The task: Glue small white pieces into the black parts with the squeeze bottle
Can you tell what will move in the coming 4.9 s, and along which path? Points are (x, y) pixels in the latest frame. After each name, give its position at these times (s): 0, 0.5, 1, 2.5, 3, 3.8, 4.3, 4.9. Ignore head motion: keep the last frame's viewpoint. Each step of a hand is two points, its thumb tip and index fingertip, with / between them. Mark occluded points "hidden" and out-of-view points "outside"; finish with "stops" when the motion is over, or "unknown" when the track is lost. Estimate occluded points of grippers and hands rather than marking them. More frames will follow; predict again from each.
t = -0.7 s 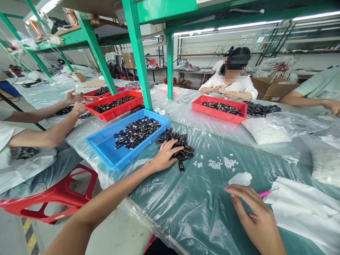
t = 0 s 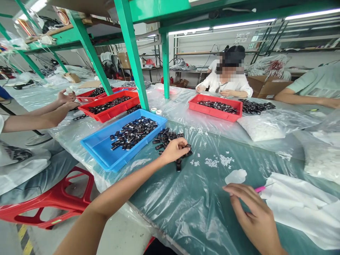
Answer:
translucent squeeze bottle: (236, 177) (236, 177) (236, 177) (236, 189) (237, 189) (236, 191) stops
small black plastic part: (188, 148) (204, 151) (205, 163) (208, 176) stops
left hand: (190, 148)/(188, 148) (204, 147)/(210, 149) (212, 169)/(208, 166) (214, 183)/(213, 177) (213, 184)/(213, 177) (212, 185)/(216, 179) (213, 183)/(213, 178) (212, 183)/(212, 179)
right hand: (233, 197)/(224, 192) (235, 195)/(225, 190) (247, 185)/(254, 169) (236, 186)/(234, 183) (236, 186)/(235, 184) (232, 191)/(234, 186) stops

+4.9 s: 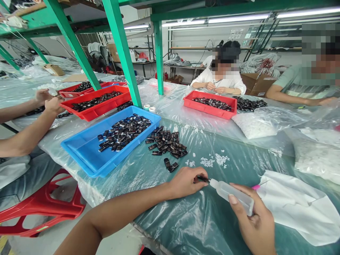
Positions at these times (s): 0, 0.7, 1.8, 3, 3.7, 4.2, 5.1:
left hand: (209, 185)/(209, 181) (208, 185)/(213, 182) (212, 191)/(211, 182) stops

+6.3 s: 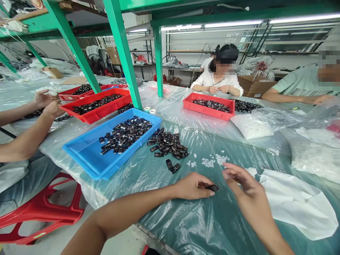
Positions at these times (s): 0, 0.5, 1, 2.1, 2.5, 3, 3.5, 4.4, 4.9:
small black plastic part: (213, 188) (210, 185) (207, 176) (210, 174) (215, 187) (215, 186) (213, 179) (212, 177) (210, 176)
small white piece: hidden hidden (215, 164) (211, 170) (218, 187) (218, 185) (215, 179) (213, 176) hidden
left hand: (216, 195)/(220, 191) (210, 193)/(220, 188) (209, 178)/(215, 178) (214, 177)/(213, 185) (219, 193)/(217, 197) (219, 193)/(218, 194) (216, 186)/(218, 182) (213, 183)/(215, 182) (215, 184)/(215, 182)
right hand: (226, 173)/(223, 165) (193, 155)/(194, 154) (219, 166)/(216, 160) (220, 173)/(211, 165) (215, 171)/(210, 165) (215, 169)/(212, 169) (217, 171)/(215, 166) (220, 173)/(218, 167) (216, 176)/(213, 168)

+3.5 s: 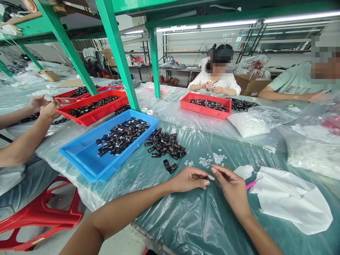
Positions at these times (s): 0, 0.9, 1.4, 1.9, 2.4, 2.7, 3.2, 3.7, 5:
left hand: (211, 185)/(214, 181) (209, 182)/(212, 181) (211, 183)/(211, 181) (210, 178)/(210, 183) (210, 177)/(211, 184) (213, 181)/(215, 184) (221, 182)/(216, 190) (135, 132)/(133, 127) (222, 164)/(220, 166)
right hand: (214, 170)/(212, 166) (216, 172)/(214, 166) (212, 175)/(210, 168) (211, 177)/(208, 168) (211, 178)/(209, 168) (212, 178)/(209, 170) (218, 180)/(214, 173) (229, 177)/(227, 165) (269, 186)/(257, 178)

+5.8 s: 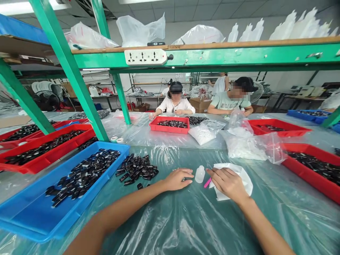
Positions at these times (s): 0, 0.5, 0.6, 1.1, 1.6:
left hand: (192, 182)/(196, 177) (195, 178)/(193, 169) (194, 177)/(194, 170) (193, 177)/(190, 167) (190, 176)/(188, 166)
right hand: (213, 175)/(206, 172) (208, 180)/(206, 172) (208, 179)/(207, 171) (216, 174)/(214, 166) (277, 149)/(283, 146)

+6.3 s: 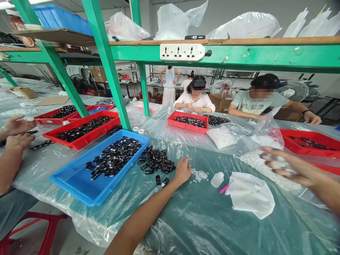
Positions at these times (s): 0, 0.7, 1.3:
handful of small white pieces: (278, 164) (206, 163) (173, 163)
left hand: (189, 165)/(190, 158) (172, 166)/(175, 162) (166, 164)/(169, 162)

